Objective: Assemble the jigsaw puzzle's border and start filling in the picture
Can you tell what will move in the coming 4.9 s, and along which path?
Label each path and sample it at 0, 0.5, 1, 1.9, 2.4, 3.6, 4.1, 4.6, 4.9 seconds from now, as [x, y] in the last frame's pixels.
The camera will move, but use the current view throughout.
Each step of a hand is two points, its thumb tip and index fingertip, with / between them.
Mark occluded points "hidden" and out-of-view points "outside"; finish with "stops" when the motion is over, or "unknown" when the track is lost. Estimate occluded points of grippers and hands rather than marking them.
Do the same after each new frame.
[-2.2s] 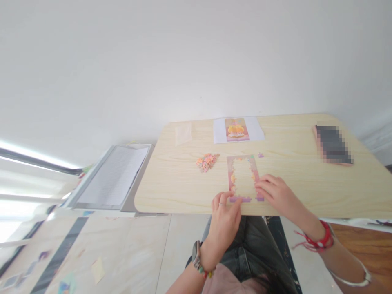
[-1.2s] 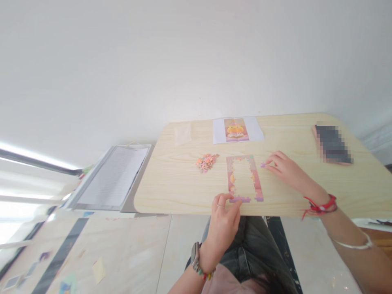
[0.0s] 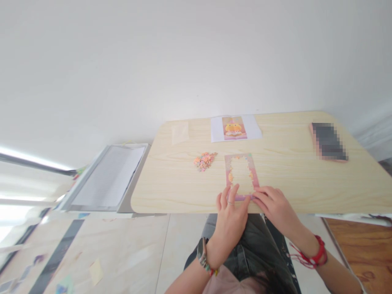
left hand: [242, 206]/[251, 197] [244, 206]/[251, 196] [244, 206]/[252, 197] [232, 200]/[228, 171] [231, 198]/[226, 168] [227, 177]/[227, 159] [227, 176]/[227, 158] [228, 190]/[228, 171] [228, 191]/[228, 171]
right hand: [256, 199]/[251, 197] [262, 202]/[254, 196] [264, 205]/[252, 198] [254, 192]/[247, 170] [254, 189]/[248, 167] [250, 173]/[244, 159] [250, 172]/[243, 158] [255, 189]/[250, 170] [254, 188]/[249, 171]

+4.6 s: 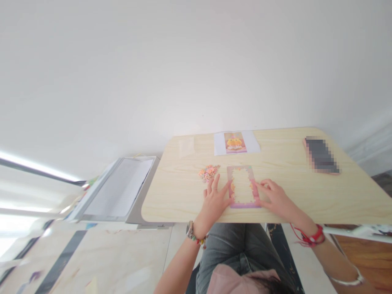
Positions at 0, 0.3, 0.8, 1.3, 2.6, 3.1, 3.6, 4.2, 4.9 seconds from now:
pile of loose puzzle pieces: [209, 172] [209, 172] [209, 172] [209, 172] [209, 172] [207, 173] [210, 171] [232, 160] [236, 163]
left hand: [231, 201]/[231, 182] [230, 201]/[231, 182] [232, 196]/[231, 178] [231, 196]/[231, 177] [232, 207]/[231, 187] [202, 183]/[198, 170] [207, 176]/[207, 175] [227, 163]/[227, 163] [223, 170]/[233, 165]
right hand: [256, 200]/[251, 182] [256, 199]/[250, 183] [255, 195]/[250, 179] [255, 194]/[250, 178] [258, 205]/[253, 189] [218, 175]/[215, 168] [214, 174]/[213, 173] [232, 162]/[231, 163] [244, 164]/[235, 165]

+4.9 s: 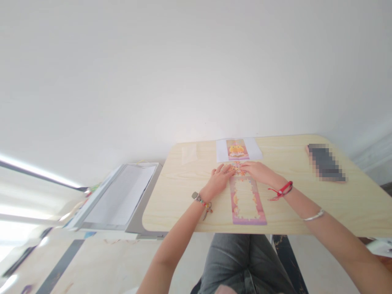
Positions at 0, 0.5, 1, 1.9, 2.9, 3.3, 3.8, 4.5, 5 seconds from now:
left hand: [225, 177]/[236, 172] [220, 180]/[231, 169] [223, 179]/[233, 170] [214, 191]/[224, 175] [224, 203]/[225, 190] [222, 175]/[228, 174] [225, 175]/[227, 175] [224, 169]/[224, 168] [224, 171]/[224, 170]
right hand: [247, 171]/[238, 171] [249, 171]/[241, 170] [250, 172]/[239, 167] [267, 186]/[257, 179] [266, 200]/[260, 190] [241, 179]/[240, 183] [250, 183]/[247, 186] [251, 167]/[249, 170] [244, 168]/[242, 170]

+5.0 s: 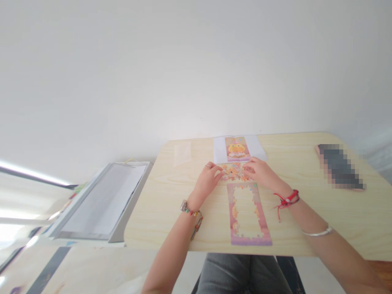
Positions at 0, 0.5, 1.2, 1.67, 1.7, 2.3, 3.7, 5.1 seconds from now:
left hand: [222, 173]/[223, 172] [226, 176]/[230, 171] [229, 177]/[234, 174] [222, 173]/[227, 171] [221, 173]/[226, 170] [229, 176]/[231, 175] [225, 175]/[230, 176] [229, 177]/[233, 177]
right hand: [245, 170]/[243, 172] [256, 171]/[255, 173] [244, 176]/[241, 177] [235, 176]/[236, 176] [234, 176]/[236, 177] [253, 171]/[252, 173] [234, 174]/[237, 178] [238, 182]/[238, 181]

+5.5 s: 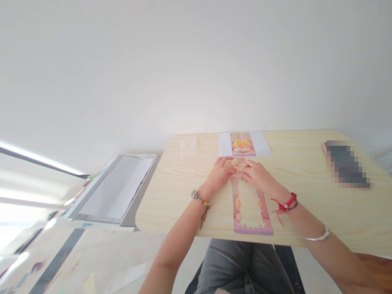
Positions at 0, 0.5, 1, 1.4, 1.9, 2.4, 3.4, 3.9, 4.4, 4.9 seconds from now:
left hand: [232, 173]/[237, 173] [236, 168]/[237, 170] [239, 170]/[239, 171] [241, 174]/[241, 177] [241, 183]/[243, 185] [241, 182]/[242, 184] [226, 165]/[229, 165] stops
right hand: [241, 173]/[242, 179] [245, 168]/[243, 170] [248, 171]/[246, 172] [251, 175]/[248, 176] [252, 183]/[253, 189] [250, 182]/[251, 188] [257, 172]/[253, 174] [250, 161]/[248, 163] [244, 161]/[246, 163] [246, 164]/[248, 164]

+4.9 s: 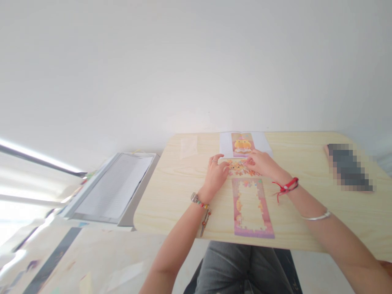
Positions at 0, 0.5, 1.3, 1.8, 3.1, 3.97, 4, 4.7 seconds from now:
right hand: [247, 164]/[249, 165] [249, 179]/[253, 180] [259, 160]/[257, 162] [231, 167]/[232, 168] [244, 167]/[242, 169] [262, 163]/[261, 166] [263, 163]/[262, 166] [269, 170]/[271, 173]

